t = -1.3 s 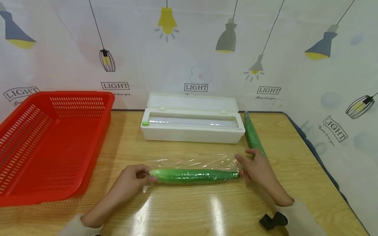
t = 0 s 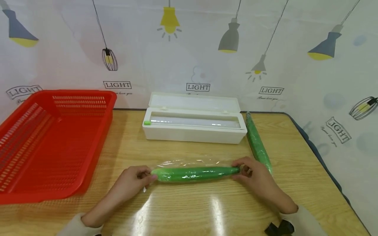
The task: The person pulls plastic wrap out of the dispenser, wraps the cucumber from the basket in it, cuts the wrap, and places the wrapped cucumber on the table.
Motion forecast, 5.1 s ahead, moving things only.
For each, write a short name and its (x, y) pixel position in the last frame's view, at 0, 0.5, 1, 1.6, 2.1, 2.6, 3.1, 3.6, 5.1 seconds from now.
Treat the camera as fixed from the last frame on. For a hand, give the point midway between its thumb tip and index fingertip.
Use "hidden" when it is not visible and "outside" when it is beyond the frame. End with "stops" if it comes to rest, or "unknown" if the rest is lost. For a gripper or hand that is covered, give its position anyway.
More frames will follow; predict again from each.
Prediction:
left hand: (159, 175) (155, 177) (158, 166) (159, 169) (160, 170) (161, 167) (163, 170) (162, 170) (160, 167)

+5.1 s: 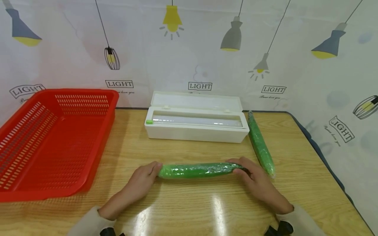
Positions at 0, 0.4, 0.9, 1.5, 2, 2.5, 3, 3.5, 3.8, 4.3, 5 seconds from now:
left hand: (162, 166) (166, 162) (159, 164) (156, 164) (161, 164) (162, 167) (159, 163) (157, 164) (155, 161) (156, 159) (151, 158)
right hand: (229, 164) (231, 164) (229, 168) (229, 165) (235, 169) (236, 168) (232, 165) (239, 163) (240, 166) (237, 167) (229, 164)

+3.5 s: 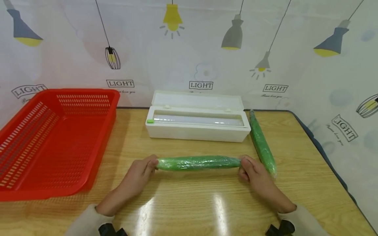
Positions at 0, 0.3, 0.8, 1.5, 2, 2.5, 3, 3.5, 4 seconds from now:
green cucumber in clear plastic wrap: (198, 163) (198, 165) (196, 166) (194, 166) (196, 165) (198, 160) (194, 156) stops
left hand: (158, 163) (156, 161) (157, 158) (151, 158) (159, 159) (162, 157) (157, 156) stops
right hand: (240, 162) (241, 166) (238, 167) (230, 163) (232, 163) (234, 156) (232, 154) stops

